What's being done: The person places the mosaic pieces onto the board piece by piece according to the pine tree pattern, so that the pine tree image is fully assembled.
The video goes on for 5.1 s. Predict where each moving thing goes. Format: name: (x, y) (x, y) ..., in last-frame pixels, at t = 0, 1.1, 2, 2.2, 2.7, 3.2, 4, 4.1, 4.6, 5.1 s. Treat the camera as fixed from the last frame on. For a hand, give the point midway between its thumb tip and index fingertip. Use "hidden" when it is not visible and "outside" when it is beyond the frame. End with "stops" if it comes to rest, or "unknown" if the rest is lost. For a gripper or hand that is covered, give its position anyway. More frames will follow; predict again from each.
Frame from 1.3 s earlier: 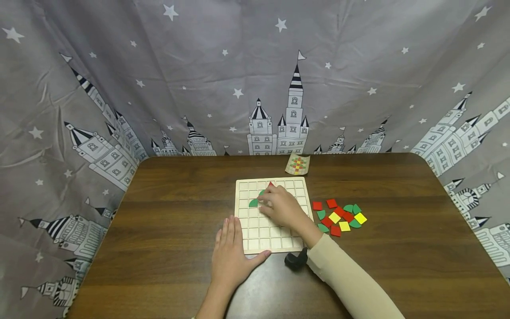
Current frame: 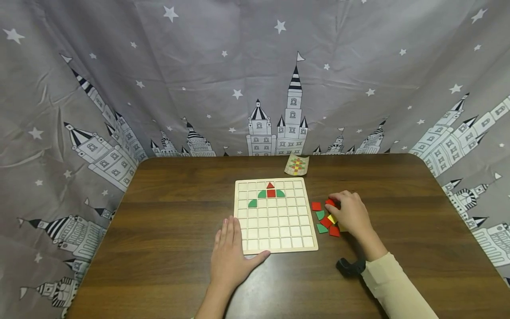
red square tile: (331, 203) (327, 201) (265, 205) stops
right hand: (318, 201) (313, 200) (252, 207) (249, 206) (249, 206) stops

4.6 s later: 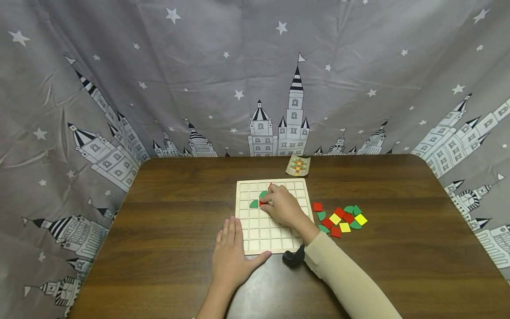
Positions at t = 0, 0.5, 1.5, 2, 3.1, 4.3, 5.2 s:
yellow square tile: (361, 220) (361, 220) (361, 220) hidden (363, 217) (318, 204) (272, 203)
right hand: (251, 204) (251, 202) (260, 206) (325, 211) (355, 216) (307, 205) (262, 205)

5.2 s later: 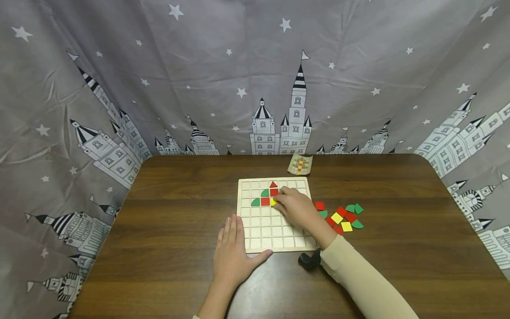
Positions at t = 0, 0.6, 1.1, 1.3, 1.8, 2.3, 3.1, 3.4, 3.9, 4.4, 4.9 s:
red square tile: (320, 206) (320, 206) (320, 206) (320, 206) (320, 206) (322, 202) (309, 200) (292, 203) (284, 202) stops
right hand: (264, 204) (264, 203) (264, 205) (267, 205) (302, 202) (309, 200) (297, 201) (280, 205) (272, 205) (271, 203) (279, 203)

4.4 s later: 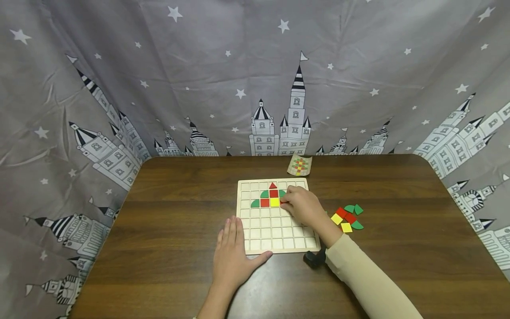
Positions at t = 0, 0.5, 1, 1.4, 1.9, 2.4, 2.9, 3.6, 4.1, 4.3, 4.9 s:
right hand: (270, 204) (278, 204) (334, 200) (346, 206) (346, 208) (346, 206) (349, 203) (347, 205) (348, 204) (347, 206) (346, 202)

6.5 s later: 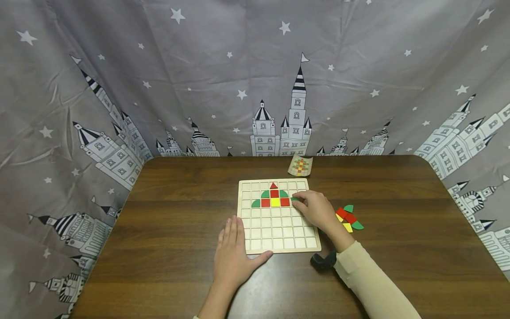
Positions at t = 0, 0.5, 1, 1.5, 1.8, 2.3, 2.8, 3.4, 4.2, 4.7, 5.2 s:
green quarter-circle tile: (349, 208) (349, 208) (349, 208) (349, 208) (349, 208) (349, 208) (350, 207) (351, 208) (352, 204) (320, 203) (277, 210)
right hand: (282, 200) (281, 201) (281, 201) (282, 202) (289, 201) (336, 198) (339, 205) (340, 207) (340, 200) (308, 201) (265, 208)

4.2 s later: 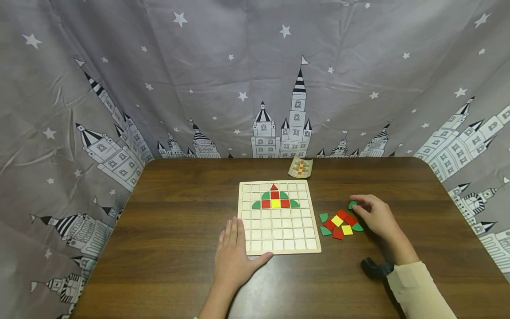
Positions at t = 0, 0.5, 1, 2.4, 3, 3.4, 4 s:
green quarter-circle tile: (352, 206) (320, 204) (277, 211) (266, 214) stops
right hand: (341, 202) (308, 203) (266, 209) (254, 211) (255, 214) (259, 219) (314, 212)

